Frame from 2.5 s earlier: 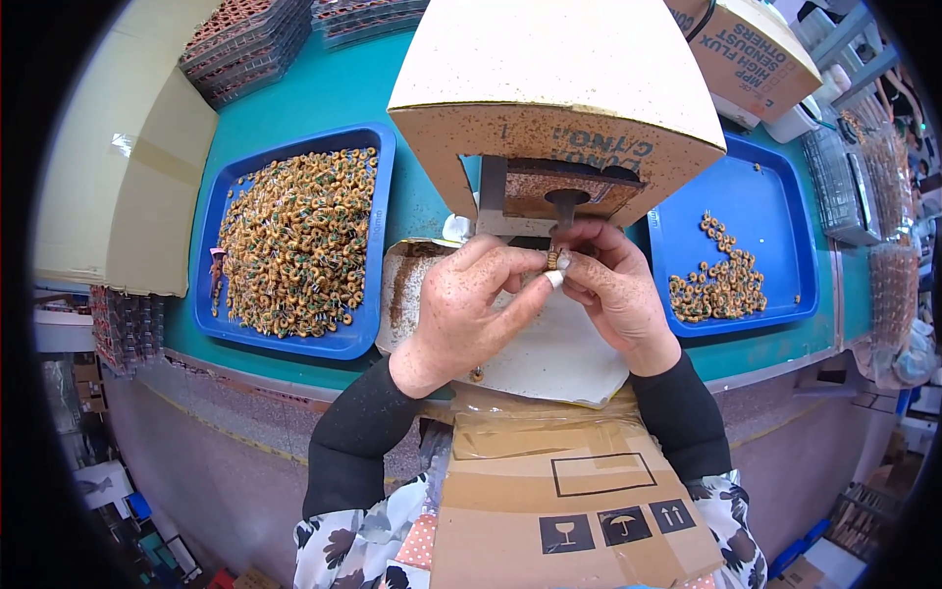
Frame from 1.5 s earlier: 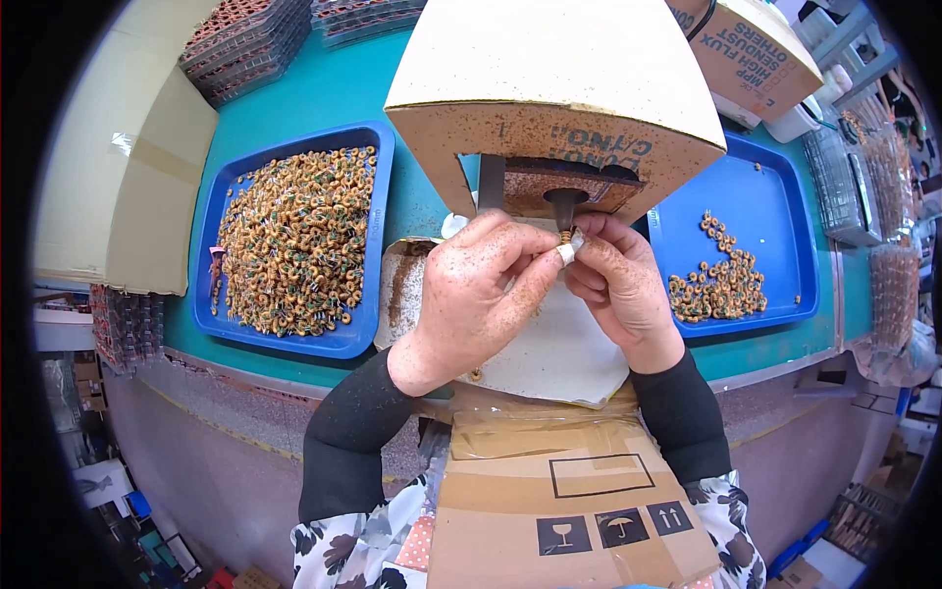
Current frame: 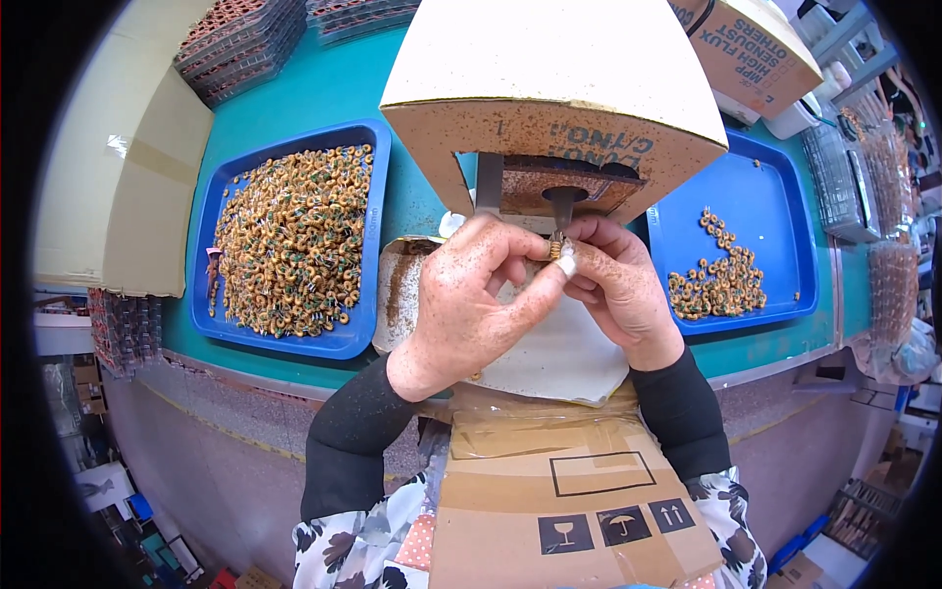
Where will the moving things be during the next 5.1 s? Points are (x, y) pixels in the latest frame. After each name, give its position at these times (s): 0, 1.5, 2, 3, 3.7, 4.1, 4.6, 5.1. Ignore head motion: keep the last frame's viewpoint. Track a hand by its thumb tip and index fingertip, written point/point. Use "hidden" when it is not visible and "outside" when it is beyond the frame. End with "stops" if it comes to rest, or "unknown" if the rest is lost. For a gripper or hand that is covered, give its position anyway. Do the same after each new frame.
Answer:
small copper-wound ring coil: hidden (542, 271) (546, 251) (563, 242) (564, 238) (564, 240) (561, 239) (558, 234)
left hand: (552, 266)/(541, 258) (537, 285)/(517, 260) (538, 273)/(529, 252) (552, 267)/(551, 248) (551, 262)/(547, 249) (551, 268)/(546, 256) (547, 264)/(542, 252) (548, 260)/(539, 250)
right hand: (570, 245)/(561, 236) (549, 251)/(539, 251) (564, 248)/(558, 238) (580, 241)/(568, 231) (582, 240)/(571, 230) (581, 241)/(572, 234) (576, 238)/(568, 231) (576, 238)/(566, 227)

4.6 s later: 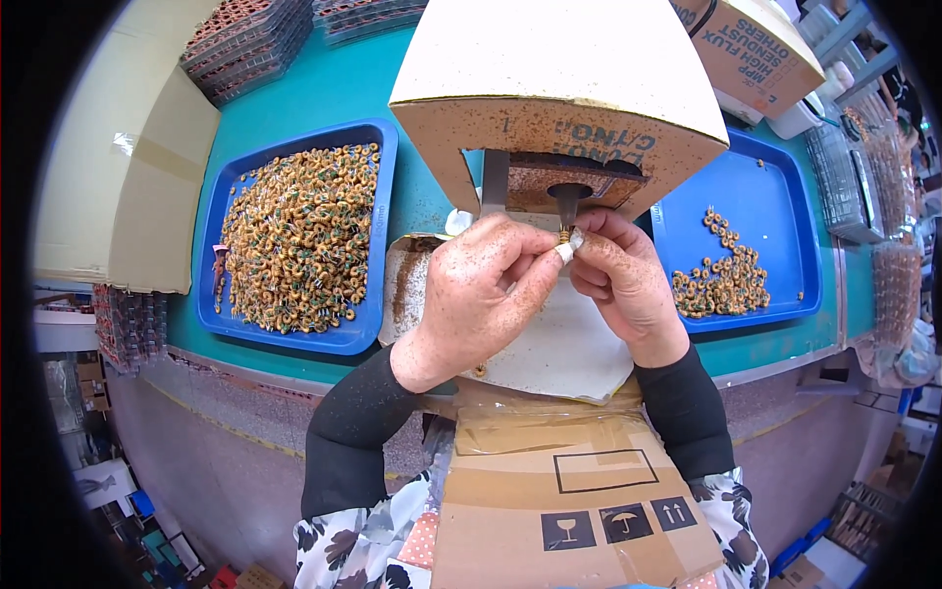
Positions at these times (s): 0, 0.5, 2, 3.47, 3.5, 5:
left hand: (551, 261)/(546, 249) (552, 256)/(543, 247) (548, 283)/(546, 257) (528, 271)/(533, 250) (531, 274)/(538, 253) (529, 266)/(524, 257)
right hand: (580, 236)/(572, 229) (580, 235)/(570, 225) (597, 217)/(546, 218) (568, 231)/(534, 229) (572, 230)/(538, 227) (559, 260)/(550, 242)

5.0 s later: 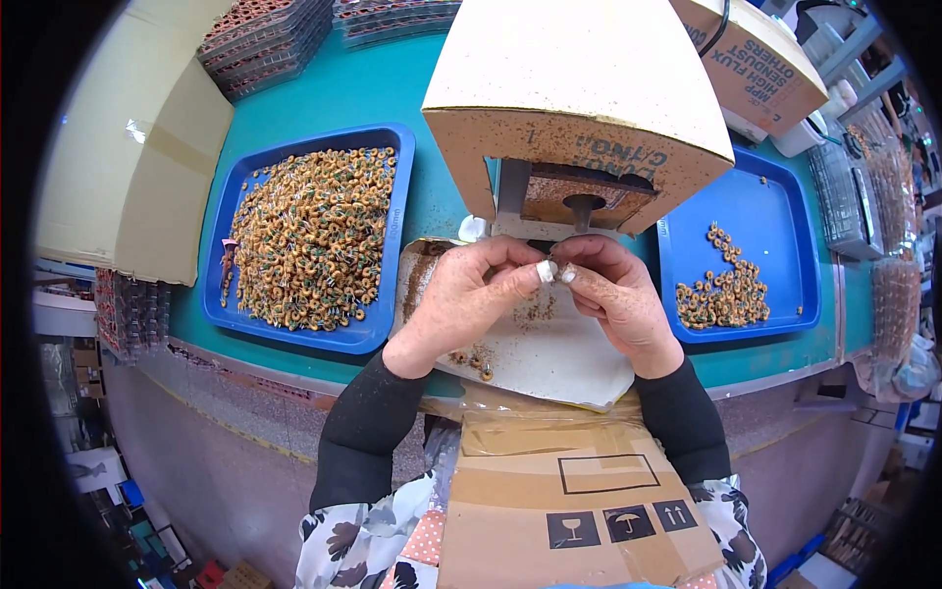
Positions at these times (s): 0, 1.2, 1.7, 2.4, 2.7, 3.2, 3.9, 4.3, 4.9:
small copper-wound ring coil: (558, 269) (581, 253) (582, 244) (575, 248) (578, 245) (576, 238) (558, 258) hidden hidden
small copper-wound ring coil: hidden hidden hidden hidden hidden hidden hidden (577, 276) (556, 275)
left hand: (542, 273)/(536, 265) (571, 278)/(568, 260) (568, 267)/(566, 252) (562, 274)/(559, 260) (564, 268)/(560, 256) (564, 263)/(557, 251) (560, 268)/(544, 260) (565, 297)/(562, 274) (538, 286)/(532, 264)
right hand: (570, 269)/(561, 251) (594, 252)/(585, 241) (594, 248)/(585, 238) (591, 249)/(583, 242) (591, 248)/(583, 240) (592, 243)/(585, 235) (578, 260)/(565, 248) (603, 232)/(551, 225) (573, 265)/(548, 262)

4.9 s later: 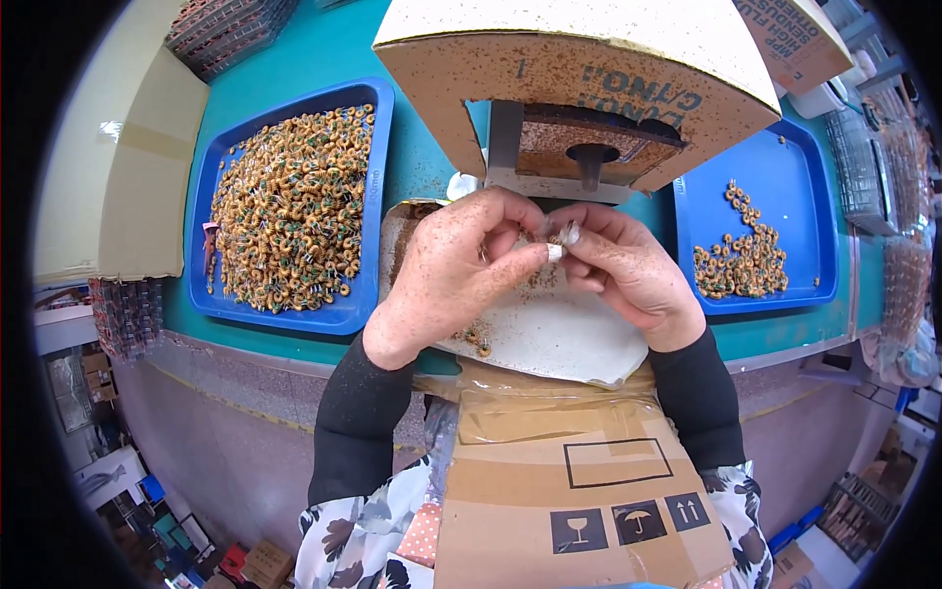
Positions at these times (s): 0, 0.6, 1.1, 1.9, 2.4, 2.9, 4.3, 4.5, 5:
small copper-wound ring coil: (556, 239) (573, 226) (592, 209) (589, 208) (584, 203) (584, 198) hidden hidden hidden
small copper-wound ring coil: hidden hidden hidden hidden hidden hidden (560, 232) (565, 229) (579, 221)
left hand: (536, 252)/(528, 227) (554, 252)/(555, 227) (575, 237)/(573, 220) (576, 238)/(569, 221) (571, 230)/(562, 217) (574, 229)/(563, 218) (547, 227)/(536, 226) (554, 234)/(539, 219) (563, 249)/(563, 229)
right hand: (576, 227)/(547, 224) (586, 224)/(578, 205) (607, 209)/(595, 196) (605, 209)/(594, 196) (600, 207)/(589, 194) (600, 205)/(589, 193) (577, 223)/(562, 203) (577, 221)/(569, 204) (596, 218)/(584, 206)

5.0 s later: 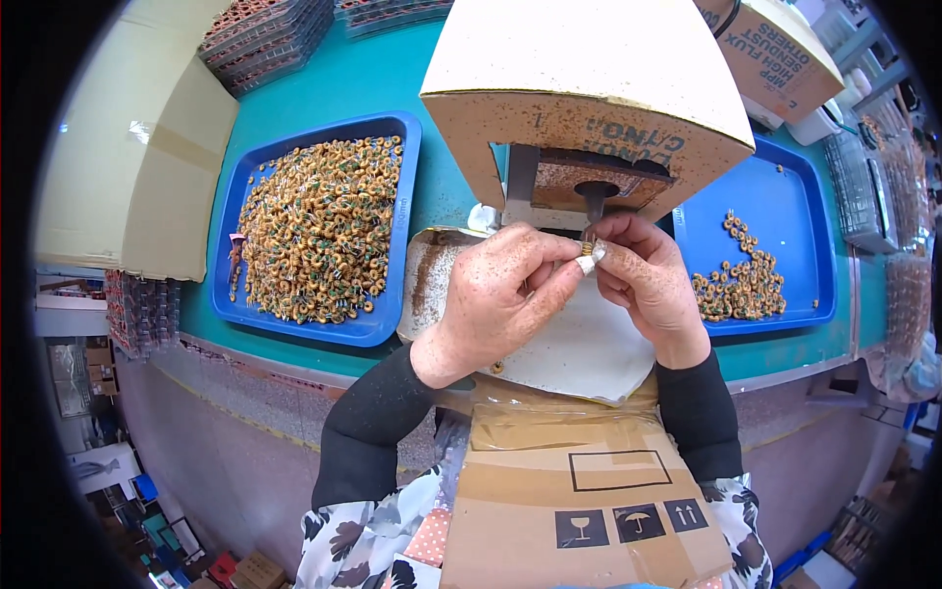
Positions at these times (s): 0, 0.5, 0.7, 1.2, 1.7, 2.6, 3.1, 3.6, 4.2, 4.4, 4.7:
small copper-wound ring coil: (587, 247) (595, 234) (594, 229) (589, 237) (589, 230) (585, 227) (586, 224) (584, 221) (584, 226) (582, 237) (559, 256)
handful of ring coils: hidden hidden hidden hidden hidden (526, 263) (528, 259) (524, 258) (527, 262) (523, 276) (500, 280)
left hand: (573, 273)/(573, 255) (582, 257)/(579, 243) (582, 251)/(577, 241) (580, 262)/(577, 249) (578, 252)/(572, 243) (577, 250)/(567, 243) (578, 246)/(567, 243) (577, 245)/(566, 245) (578, 249)/(565, 247) (577, 264)/(566, 253) (555, 273)/(537, 266)
right hand: (602, 245)/(592, 235) (609, 236)/(599, 225) (610, 233)/(600, 223) (605, 238)/(596, 230) (604, 234)/(597, 224) (602, 230)/(593, 223) (602, 228)/(594, 220) (600, 229)/(595, 222) (601, 230)/(594, 226) (599, 238)/(591, 236) (578, 262)/(559, 250)

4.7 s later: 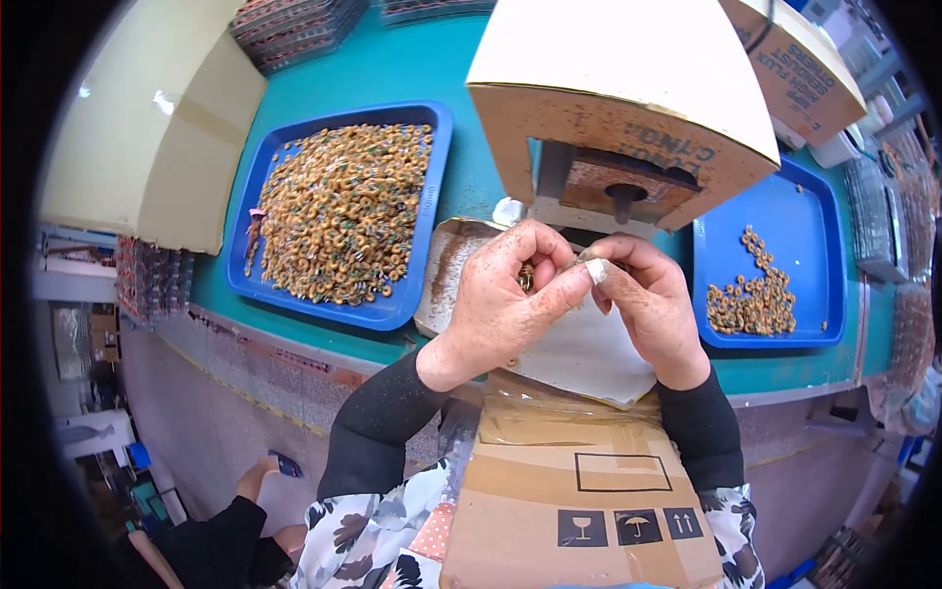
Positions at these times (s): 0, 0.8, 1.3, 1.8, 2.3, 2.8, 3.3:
small copper-wound ring coil: hidden (601, 279) (581, 272) (560, 264) (601, 251) (615, 244) (618, 236)
left hand: (579, 273)/(562, 265) (308, 178)/(313, 162) (592, 289)/(585, 267) (555, 279)/(551, 261) (584, 259)/(585, 246) (604, 264)/(607, 249) (607, 254)/(603, 244)
right hand: (601, 264)/(584, 252) (630, 237)/(579, 228) (631, 233)/(573, 216) (579, 259)/(552, 254) (616, 250)/(604, 230) (627, 241)/(619, 233) (633, 238)/(621, 226)

